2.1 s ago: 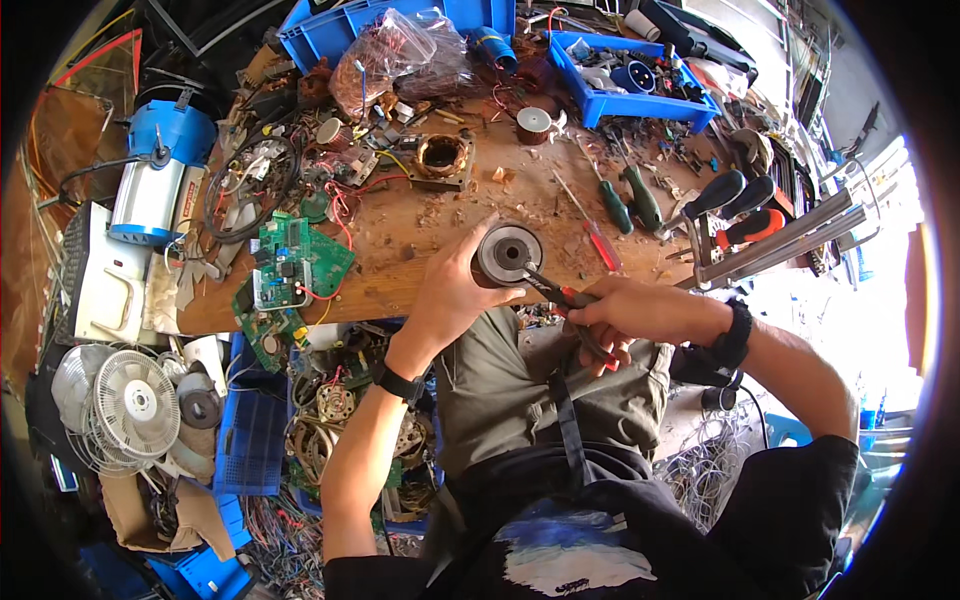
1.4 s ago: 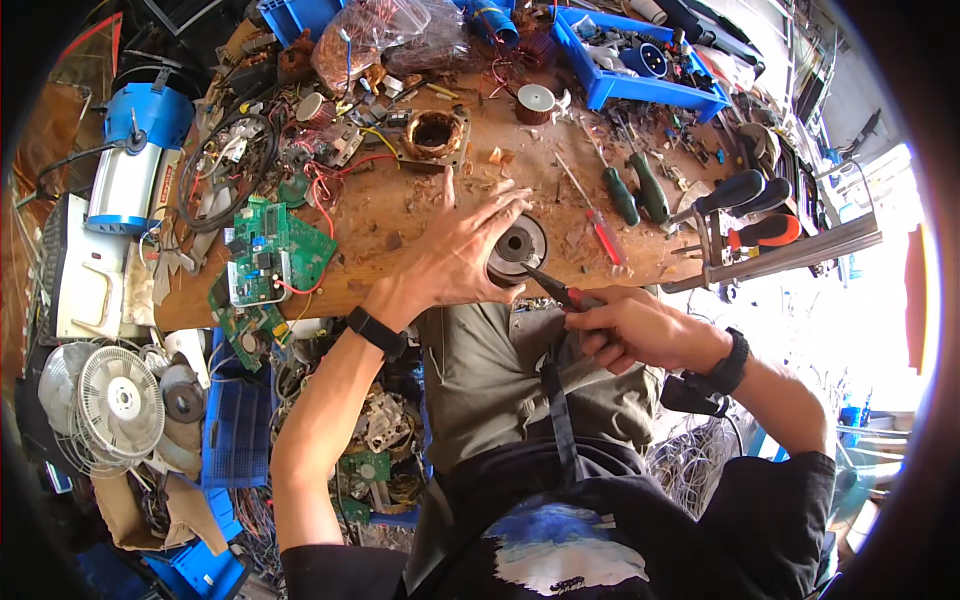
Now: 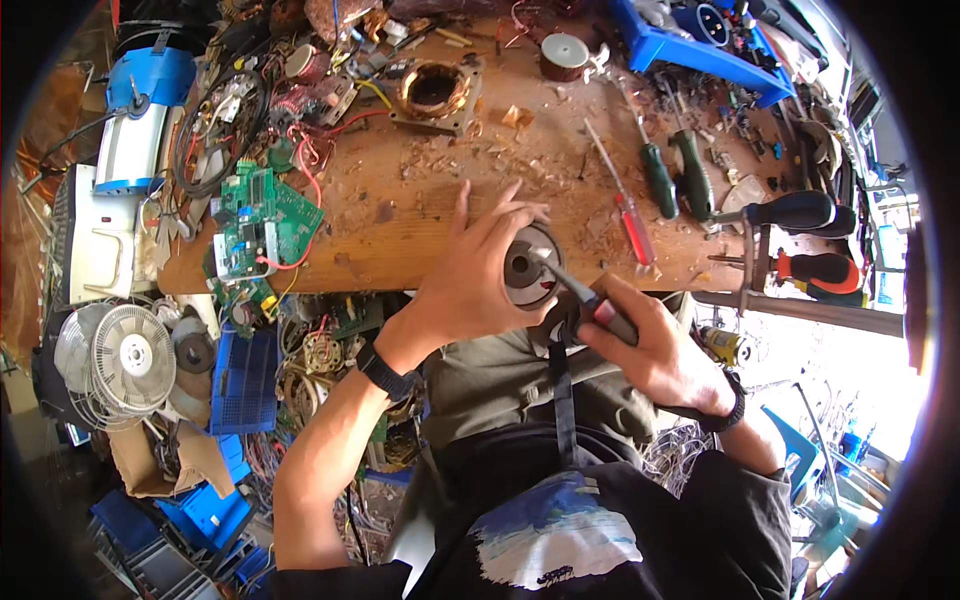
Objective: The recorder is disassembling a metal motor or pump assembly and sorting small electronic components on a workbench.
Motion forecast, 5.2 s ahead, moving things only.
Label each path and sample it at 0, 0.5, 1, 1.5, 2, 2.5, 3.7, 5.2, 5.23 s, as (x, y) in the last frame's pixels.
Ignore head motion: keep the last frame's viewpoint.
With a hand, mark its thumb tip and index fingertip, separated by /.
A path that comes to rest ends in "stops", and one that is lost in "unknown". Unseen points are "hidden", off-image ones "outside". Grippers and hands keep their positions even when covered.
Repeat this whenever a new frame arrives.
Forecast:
round metal motor assembly: (525, 265) (522, 262) (519, 244) (512, 234) (510, 229) (506, 231) (504, 233) (513, 232) (513, 232)
red and black needle-nose pliers: (594, 306) (668, 292) (610, 320) (617, 265) (600, 259) (596, 247) (600, 255) (568, 307) (567, 306)
left hand: (546, 302)/(545, 217) (532, 302)/(542, 216) (526, 290)/(531, 195) (524, 277)/(513, 191) (517, 269)/(496, 187) (520, 279)/(495, 188) (520, 275)/(490, 202) (516, 275)/(500, 165) (517, 274)/(499, 163)
right hand: (587, 333)/(598, 312) (674, 355)/(641, 302) (637, 368)/(595, 328) (662, 297)/(637, 261) (651, 282)/(626, 270) (652, 257)/(644, 262) (643, 283)/(633, 265) (552, 336)/(563, 337) (552, 339)/(564, 335)

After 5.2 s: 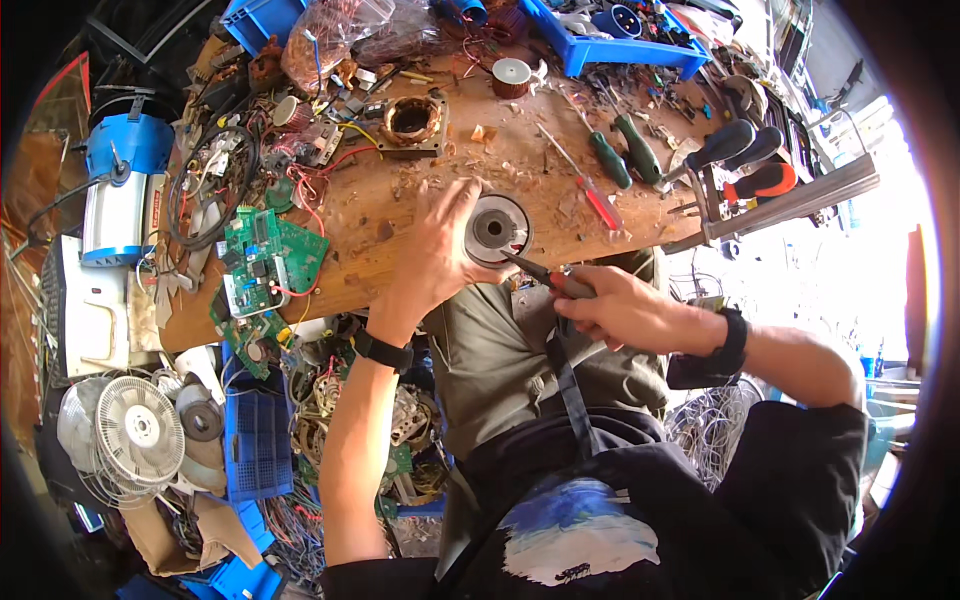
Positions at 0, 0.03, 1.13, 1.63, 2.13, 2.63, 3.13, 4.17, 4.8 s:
round metal motor assembly: (495, 231) (496, 231) (483, 227) (476, 226) (481, 225) (484, 224) (483, 222) (489, 226) (479, 214)
red and black needle-nose pliers: (558, 280) (557, 281) (550, 262) (547, 266) (546, 251) (519, 233) (508, 208) (491, 179) (528, 191)
left hand: (505, 270)/(473, 175) (505, 269)/(472, 174) (504, 256)/(458, 179) (504, 259)/(448, 183) (509, 255)/(440, 185) (506, 250)/(445, 183) (504, 250)/(445, 182) (509, 256)/(456, 184) (508, 248)/(458, 184)
right hand: (551, 306)/(560, 311) (552, 309)/(561, 309) (566, 269)/(569, 255) (563, 303)/(557, 301) (571, 286)/(570, 284) (558, 240)/(550, 219) (507, 185)/(514, 174) (483, 155)/(473, 144) (556, 180)/(554, 170)

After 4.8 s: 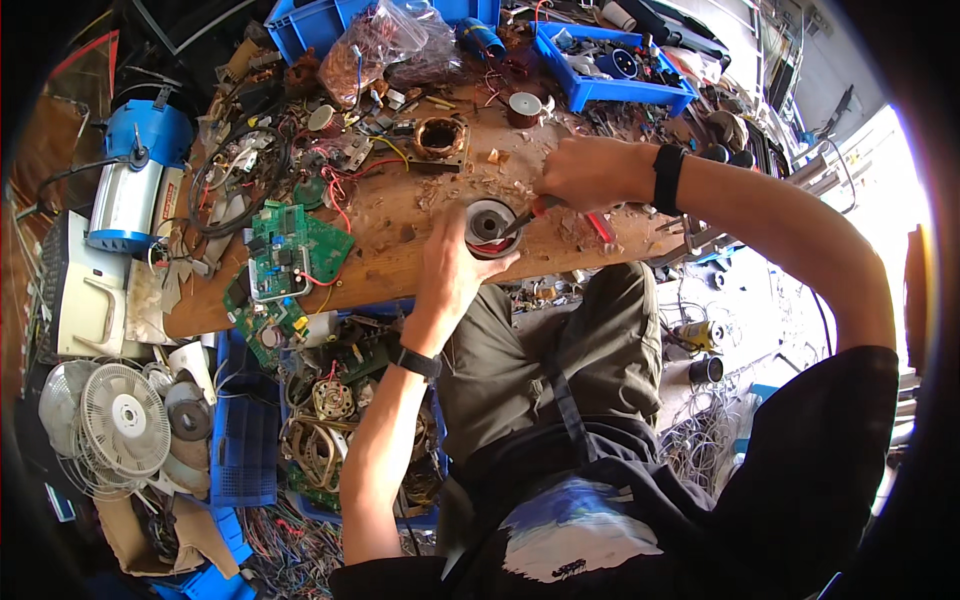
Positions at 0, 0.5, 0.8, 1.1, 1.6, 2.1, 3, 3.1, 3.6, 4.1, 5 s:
round metal motor assembly: (490, 228) (502, 239) (500, 243) (500, 246) (495, 237) (492, 238) (493, 242) (496, 242) (484, 249) (482, 251) (476, 267)
red and black needle-nose pliers: (534, 210) (534, 218) (526, 214) (523, 217) (545, 237) (553, 236) (534, 256) (545, 264) (544, 275) (545, 275) (535, 314)
left hand: (514, 259)/(474, 200) (526, 260)/(480, 197) (522, 265)/(482, 203) (519, 268)/(480, 201) (516, 260)/(485, 200) (479, 251)/(476, 231) (501, 279)/(499, 205) (496, 280)/(499, 204) (495, 283)/(489, 206) (492, 288)/(479, 208) (482, 298)/(479, 218)
right hand: (559, 201)/(557, 193) (559, 212)/(559, 202) (545, 211)/(542, 201) (542, 218)/(541, 212) (556, 258)/(579, 266) (561, 254)/(594, 265) (559, 291)/(580, 267) (556, 283)/(579, 263) (544, 287)/(569, 269) (549, 285)/(565, 258) (547, 331)/(553, 311)

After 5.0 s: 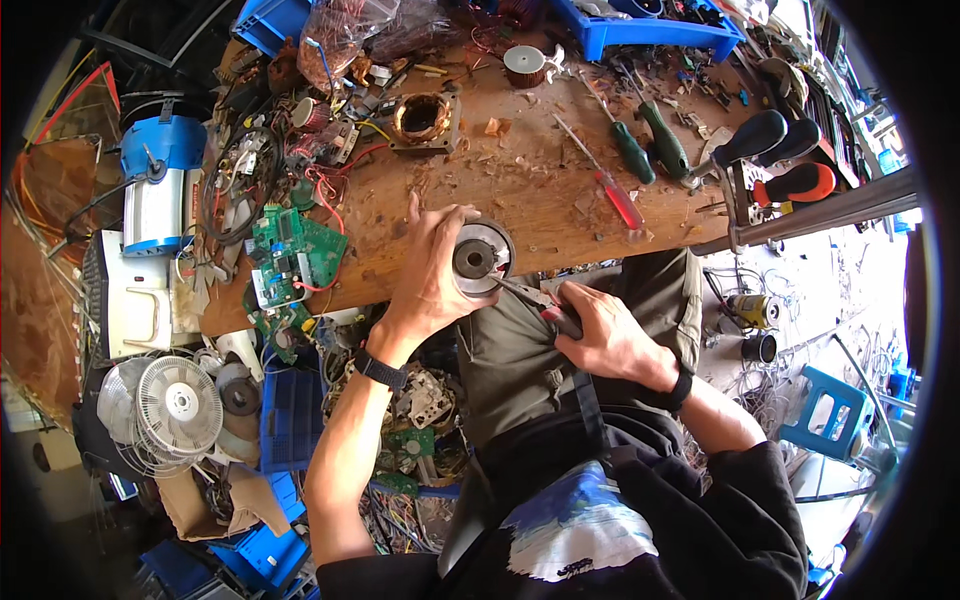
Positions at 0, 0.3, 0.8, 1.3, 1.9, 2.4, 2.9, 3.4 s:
round metal motor assembly: (478, 258) (474, 249) (473, 243) (468, 248) (519, 225) stops
red and black needle-nose pliers: (549, 306) (542, 308) (559, 286) (549, 277) (606, 238) (599, 240) (600, 240) (589, 242)
left hand: (492, 288)/(474, 205) (499, 284)/(468, 201) (488, 266)/(471, 244) (474, 259)/(470, 248) (531, 250)/(528, 234) (527, 247)/(526, 229) (528, 244)/(526, 229) (524, 235)/(521, 221)
right hand: (562, 326)/(570, 303) (550, 346)/(550, 344) (591, 329)/(552, 318) (590, 319)/(572, 299) (640, 258)/(622, 219) (640, 251)/(630, 217) (643, 253)/(633, 221) (638, 254)/(614, 216)

